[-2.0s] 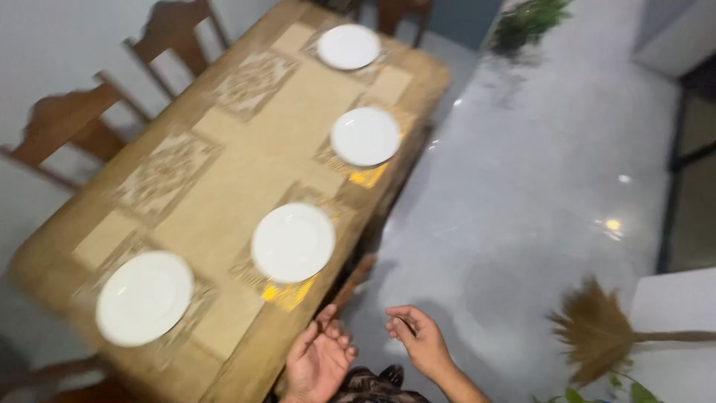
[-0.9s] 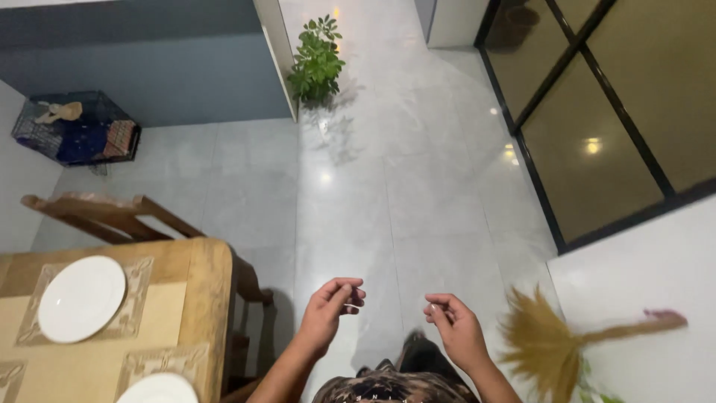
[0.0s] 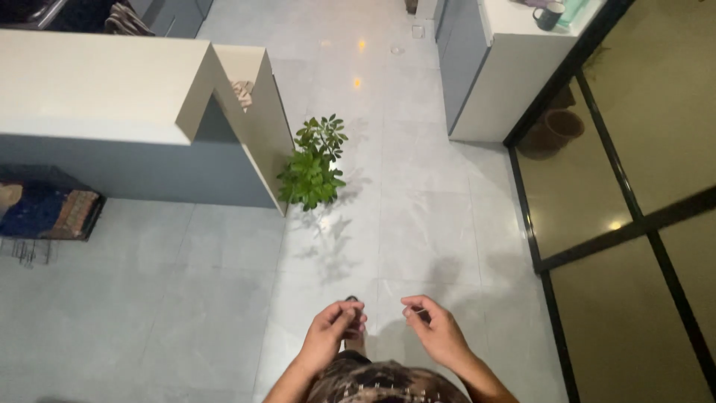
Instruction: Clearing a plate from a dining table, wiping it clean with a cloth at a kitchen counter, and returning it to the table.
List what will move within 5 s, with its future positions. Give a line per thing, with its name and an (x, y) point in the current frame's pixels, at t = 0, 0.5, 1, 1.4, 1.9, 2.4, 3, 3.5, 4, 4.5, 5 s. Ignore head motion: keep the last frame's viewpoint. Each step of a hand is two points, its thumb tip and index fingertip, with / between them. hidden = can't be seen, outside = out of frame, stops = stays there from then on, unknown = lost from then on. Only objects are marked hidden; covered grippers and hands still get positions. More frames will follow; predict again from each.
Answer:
white round plate: hidden (133, 67) (133, 67) (133, 67) (133, 67) (133, 67) (133, 67) (133, 67) (147, 93) (134, 67) (138, 15)
pale pink wiping cloth: hidden (129, 65) (129, 65) (129, 65) (129, 65) (129, 65) (129, 65) (139, 66) (136, 88) (130, 76) (116, 13)
left hand: (352, 310)/(362, 308) (358, 137)/(367, 138) (356, 53)/(360, 54) (322, 8)/(326, 9) outside outside (189, 30)/(188, 38) (159, 55)/(169, 74) (169, 95)/(185, 114) (144, 59)/(156, 73) (160, 16)/(165, 34)
right hand: (407, 311)/(402, 305) (399, 159)/(394, 157) (385, 47)/(380, 50) outside/(347, 3) outside outside (162, 8)/(162, 14) (147, 56)/(145, 67) (142, 82)/(132, 87) (136, 70)/(126, 74) (120, 13)/(113, 13)

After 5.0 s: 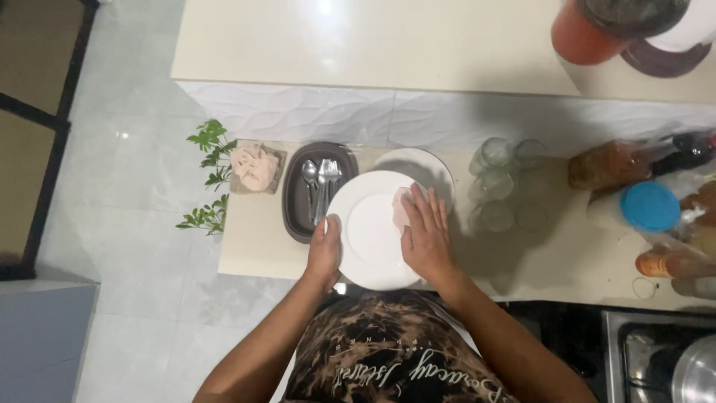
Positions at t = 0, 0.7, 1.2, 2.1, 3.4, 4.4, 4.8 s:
white round plate: (380, 229) (286, 241) (257, 249) (264, 260) (263, 265) (273, 269) (282, 265)
pale pink wiping cloth: (403, 208) (330, 215) (257, 278) (271, 196) (306, 215) (307, 270) (289, 212)
left hand: (332, 213)/(340, 209) (227, 225)/(254, 227) (188, 229)/(227, 231) (196, 239)/(235, 245) (192, 275)/(229, 262) (201, 290)/(236, 276) (215, 279)/(249, 270)
right hand: (407, 226)/(402, 200) (327, 227)/(319, 213) (255, 299)/(245, 282) (274, 213)/(254, 186) (309, 230)/(295, 197) (320, 285)/(287, 282) (298, 223)/(275, 197)

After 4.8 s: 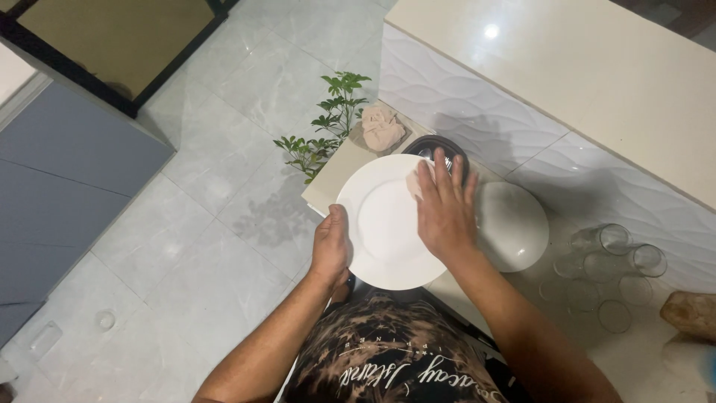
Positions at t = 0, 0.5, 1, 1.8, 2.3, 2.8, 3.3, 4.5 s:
white round plate: (399, 222) (391, 215) (406, 235) (376, 216) (384, 230) (387, 226) (387, 228) (388, 219)
pale pink wiping cloth: (417, 184) (396, 250) (355, 179) (435, 197) (431, 184) (388, 166) (445, 199) (446, 193)
left hand: (333, 201)/(359, 210) (296, 203)/(345, 200) (311, 199)/(354, 204) (313, 212)/(327, 205) (360, 204)/(359, 186) (358, 212)/(354, 203) (354, 226)/(350, 208) (357, 223)/(352, 222)
right hand: (422, 197)/(421, 164) (339, 255)/(323, 224) (357, 198)/(344, 170) (423, 205)/(445, 178) (422, 193)/(431, 165) (379, 181)/(379, 151) (430, 202)/(448, 185) (431, 196)/(451, 182)

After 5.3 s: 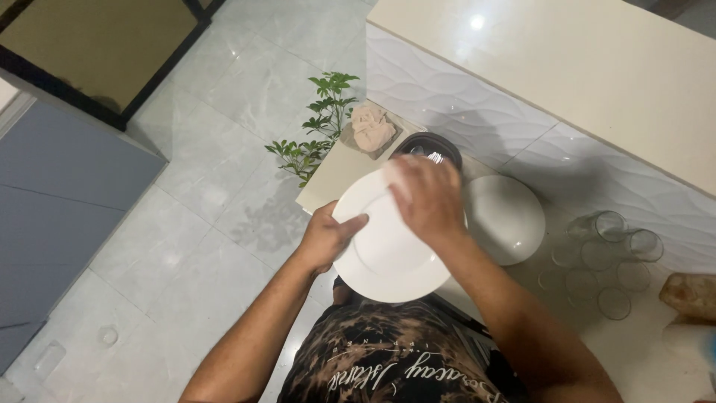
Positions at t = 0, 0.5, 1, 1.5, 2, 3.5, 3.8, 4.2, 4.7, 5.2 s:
white round plate: (397, 234) (384, 214) (393, 232) (377, 226) (385, 231) (405, 248) (386, 235) (376, 229) (400, 253) (367, 211)
pale pink wiping cloth: (398, 174) (445, 197) (399, 176) (405, 172) (434, 188) (355, 209) (396, 177) (435, 195) (359, 205) (427, 193)
left hand: (368, 217)/(366, 208) (350, 219)/(341, 203) (368, 219)/(363, 208) (351, 219)/(348, 210) (361, 222)/(358, 204) (373, 227)/(370, 208) (360, 221)/(354, 208) (334, 220)/(331, 215) (372, 236)/(370, 217) (337, 217)/(328, 206)
right hand: (389, 187)/(394, 161) (433, 202)/(449, 189) (384, 190)/(392, 160) (395, 182)/(408, 153) (419, 195)/(438, 174) (344, 223)/(346, 200) (386, 185)/(397, 159) (420, 197)/(436, 187) (346, 218)/(345, 196) (414, 196)/(434, 183)

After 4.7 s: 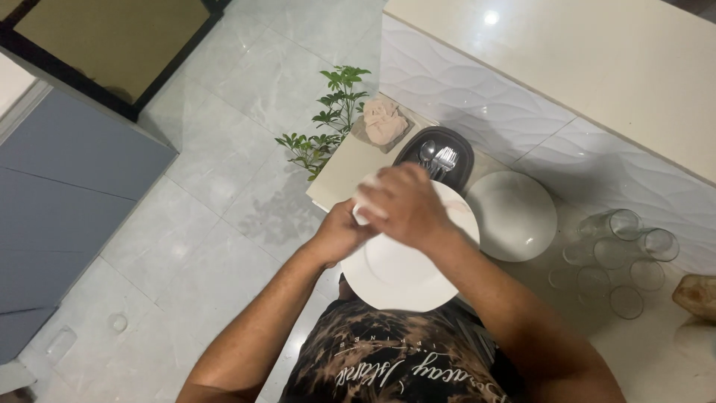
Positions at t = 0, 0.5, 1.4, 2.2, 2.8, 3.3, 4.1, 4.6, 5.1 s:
white round plate: (409, 245) (378, 202) (392, 222) (381, 205) (386, 216) (392, 212) (406, 214) (381, 206) (410, 228)
pale pink wiping cloth: (370, 196) (438, 186) (419, 164) (402, 229) (394, 176) (403, 235) (374, 168) (398, 229) (397, 172)
left hand: (382, 228)/(380, 209) (348, 207)/(339, 196) (365, 204)/(363, 200) (311, 188)/(339, 197) (321, 203)/(348, 207) (319, 203)/(350, 204) (330, 189)/(352, 188) (311, 196)/(341, 193) (332, 205)/(361, 209)
right hand: (357, 209)/(356, 187) (425, 189)/(445, 176) (400, 179)/(409, 148) (336, 260)/(328, 223) (390, 184)/(395, 150) (367, 265)/(351, 234) (365, 190)/(358, 155) (397, 255)/(383, 231) (388, 190)/(386, 161)

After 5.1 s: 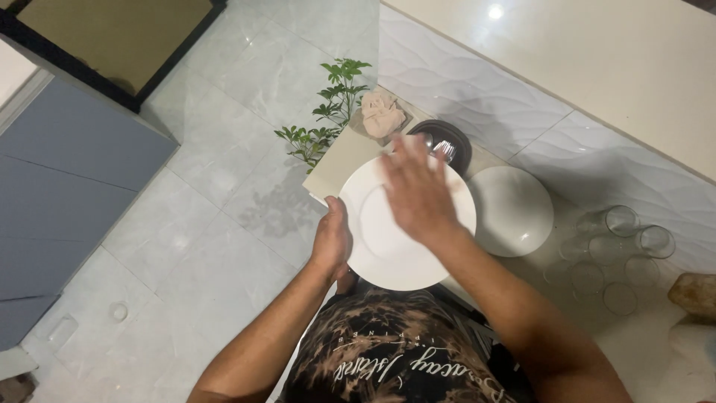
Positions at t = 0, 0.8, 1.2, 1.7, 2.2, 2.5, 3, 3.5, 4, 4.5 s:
white round plate: (406, 221) (379, 209) (398, 243) (371, 208) (369, 222) (409, 192) (416, 212) (433, 248) (423, 203) (433, 236)
pale pink wiping cloth: (394, 165) (454, 211) (404, 152) (426, 254) (410, 213) (407, 289) (492, 210) (423, 195) (460, 213) (422, 208)
left hand: (328, 196)/(358, 201) (348, 196)/(341, 196) (379, 207)/(385, 211) (365, 175)/(380, 187) (389, 182)/(385, 182) (378, 168)/(376, 182) (366, 189)/(371, 198) (380, 202)/(387, 223) (361, 182)/(384, 197) (380, 207)/(393, 223)
right hand: (385, 183)/(383, 153) (455, 210)/(461, 187) (444, 213)/(434, 192) (424, 254)/(418, 208) (420, 197)/(410, 174) (412, 254)/(389, 260) (481, 211)/(504, 185) (420, 187)/(422, 170) (446, 245)/(440, 220) (417, 197)/(408, 168)

